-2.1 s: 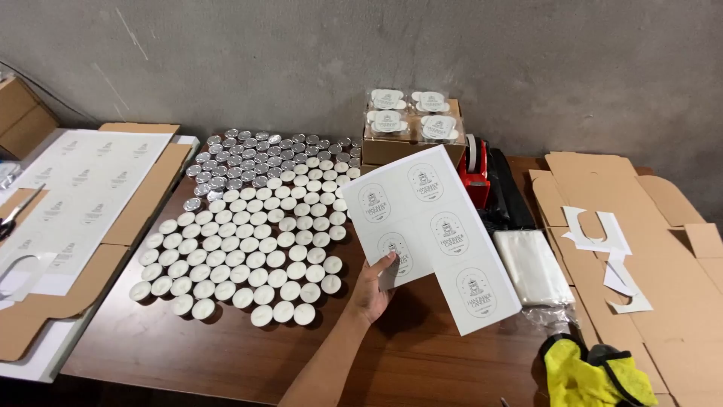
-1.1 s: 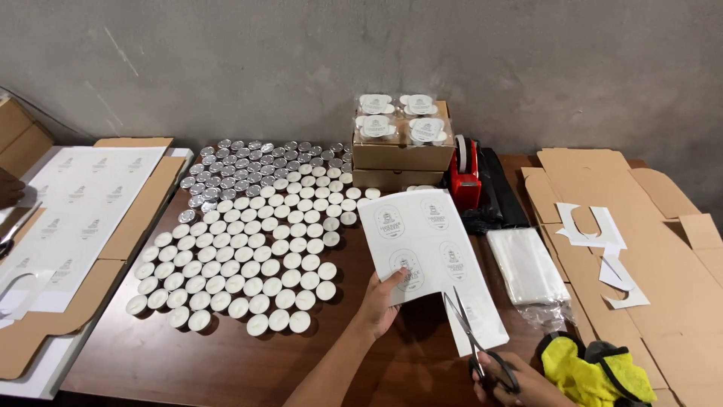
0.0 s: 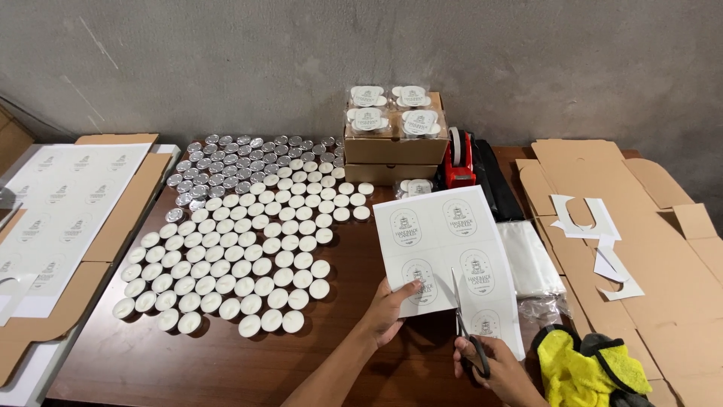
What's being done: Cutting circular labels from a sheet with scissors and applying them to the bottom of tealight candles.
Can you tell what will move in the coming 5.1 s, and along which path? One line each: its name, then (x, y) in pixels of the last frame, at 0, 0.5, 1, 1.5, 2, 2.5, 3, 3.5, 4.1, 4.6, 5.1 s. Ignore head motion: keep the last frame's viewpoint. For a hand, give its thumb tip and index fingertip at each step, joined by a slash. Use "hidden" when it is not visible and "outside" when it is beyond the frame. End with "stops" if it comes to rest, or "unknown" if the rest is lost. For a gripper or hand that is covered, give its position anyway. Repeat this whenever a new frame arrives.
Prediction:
white printed label sheet: (456, 258) (459, 254) (463, 255) (466, 261) (467, 265) (467, 266) (474, 289) (477, 299) (473, 299) (478, 282) (478, 284)
black-handled scissors: (462, 323) (462, 323) (463, 318) (466, 311) (465, 309) (464, 313) (515, 327) (516, 314) (506, 309) (475, 307) (475, 308)
left hand: (421, 281)/(421, 269) (422, 283)/(420, 269) (424, 287)/(425, 272) (429, 290)/(432, 279) (430, 292)/(432, 279) (427, 290)/(427, 277) (423, 292)/(419, 278) (428, 302)/(435, 289) (425, 302)/(426, 288) (440, 303)/(442, 289) (441, 305)/(444, 292)
right hand: (458, 335)/(456, 357) (452, 338)/(461, 359) (451, 330)/(464, 354) (452, 322)/(460, 344) (452, 318)/(460, 342) (456, 322)/(459, 348) (518, 347)/(530, 363) (528, 330)/(548, 350) (509, 323)/(534, 345) (470, 314)/(468, 344) (467, 316)/(471, 335)

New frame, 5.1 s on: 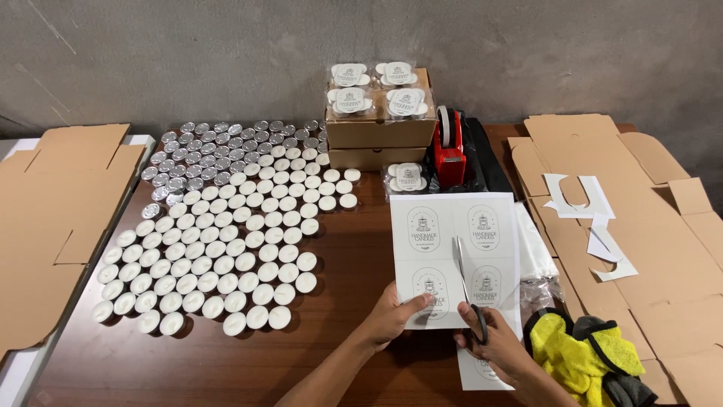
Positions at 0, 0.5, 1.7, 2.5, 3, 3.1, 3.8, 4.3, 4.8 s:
white printed label sheet: (470, 271) (469, 284) (478, 300) (478, 300) (478, 306) stops
black-handled scissors: (468, 295) (477, 312) (513, 317) (505, 307) (504, 307) (504, 306) (496, 301) (486, 299) (479, 296)
left hand: (432, 295)/(435, 280) (417, 290)/(421, 275) (419, 310)/(427, 298) (422, 313)/(432, 305) (422, 314)/(431, 307) (421, 313)/(431, 305) (422, 312)/(431, 301) (423, 313)/(433, 305) (430, 313)/(430, 314)
right hand: (459, 303)/(464, 322) (479, 327)/(481, 355) (515, 339)/(530, 348) (507, 331)/(538, 327) (508, 335)/(544, 323) (508, 335)/(544, 321) (500, 328)/(537, 313) (491, 325)/(524, 317) (483, 321)/(510, 318)

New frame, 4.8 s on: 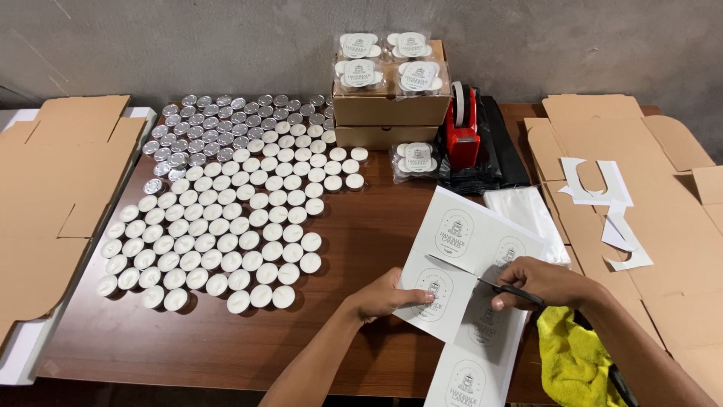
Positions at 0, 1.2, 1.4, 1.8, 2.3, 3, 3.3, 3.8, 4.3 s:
white printed label sheet: (483, 294) (485, 301) (484, 303) (482, 306) (481, 301) (481, 301) (481, 301) (559, 289) (656, 240)
black-handled scissors: (488, 282) (476, 276) (472, 275) (471, 273) (452, 272) (408, 292) stops
small square paper label: hidden hidden hidden (437, 294) (370, 224) (373, 225) (372, 224) (385, 231) (391, 235)
left hand: (437, 298)/(437, 298) (442, 299)/(441, 301) (444, 302)/(443, 302) (442, 298)/(440, 298) (375, 227)/(376, 219) (375, 229)/(377, 214) (375, 228)/(379, 215) (384, 232)/(386, 221) (388, 235)/(393, 226)
right hand: (490, 306)/(518, 304) (477, 304)/(504, 300) (475, 300)/(496, 300) (471, 297)/(497, 298) (458, 294)/(467, 292) (417, 312)/(432, 310) (493, 295)/(518, 301) (607, 291)/(611, 298) (685, 253)/outside

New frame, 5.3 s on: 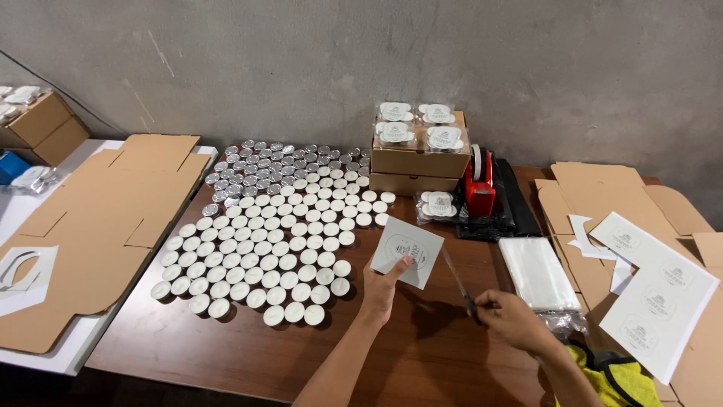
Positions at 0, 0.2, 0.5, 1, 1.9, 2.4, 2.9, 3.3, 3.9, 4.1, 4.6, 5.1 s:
black-handled scissors: (464, 292) (474, 268) (452, 266) (449, 276) (441, 294) (443, 295) stops
small square paper label: (407, 252) (410, 255) (404, 237) (390, 240) (406, 259) (408, 262) (409, 262) (411, 264) stops
left hand: (411, 257)/(408, 246) (414, 259)/(410, 245) (406, 240)/(408, 230) (387, 237)/(401, 249) (421, 270)/(426, 273) (424, 273)/(429, 266) (425, 275)/(430, 267) (426, 277)/(430, 270) stops
right hand: (472, 310)/(469, 311) (475, 297)/(474, 293) (451, 282)/(441, 282) (443, 287)/(439, 304) (432, 309)/(436, 326) (430, 307)/(444, 331) (432, 307)/(445, 329) stops

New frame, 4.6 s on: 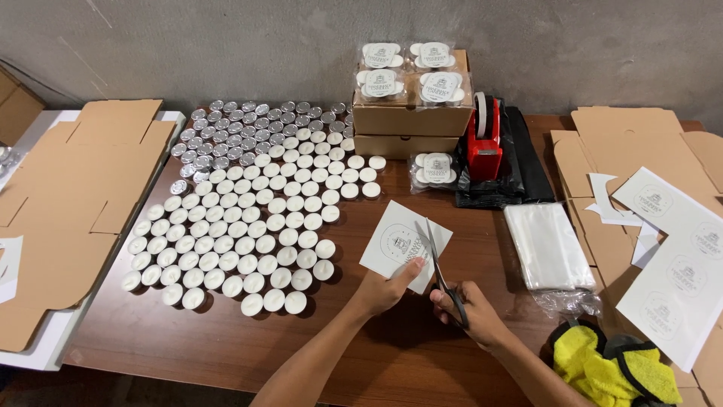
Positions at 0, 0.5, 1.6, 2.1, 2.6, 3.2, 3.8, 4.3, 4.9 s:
left hand: (421, 265)/(428, 259) (420, 266)/(426, 255) (416, 271)/(421, 255) (412, 269)/(415, 262) (413, 246)/(416, 241) (414, 249)/(417, 246) (417, 252)/(419, 250) (417, 253)/(420, 249) (427, 257)/(427, 261)

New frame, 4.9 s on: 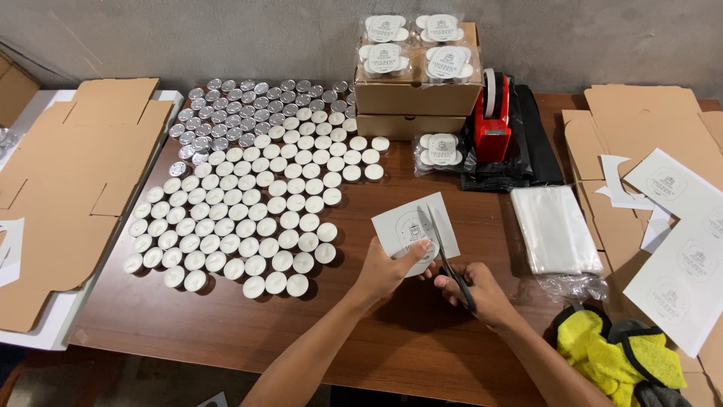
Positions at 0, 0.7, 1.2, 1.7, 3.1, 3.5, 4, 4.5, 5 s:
left hand: (433, 243)/(432, 246) (436, 247)/(434, 247) (440, 250)/(437, 250) (437, 249)/(434, 249) (436, 255)/(435, 246) (433, 258)/(434, 249) (437, 256)/(438, 253) (429, 260)/(430, 260) (427, 262)/(429, 262)
right hand: (425, 276)/(444, 296) (427, 271)/(442, 293) (426, 272)/(442, 294) (426, 270)/(445, 291) (437, 277)/(455, 295) (441, 283)/(460, 297) (435, 280)/(458, 296) (442, 290)/(465, 299) (442, 292)/(467, 299)

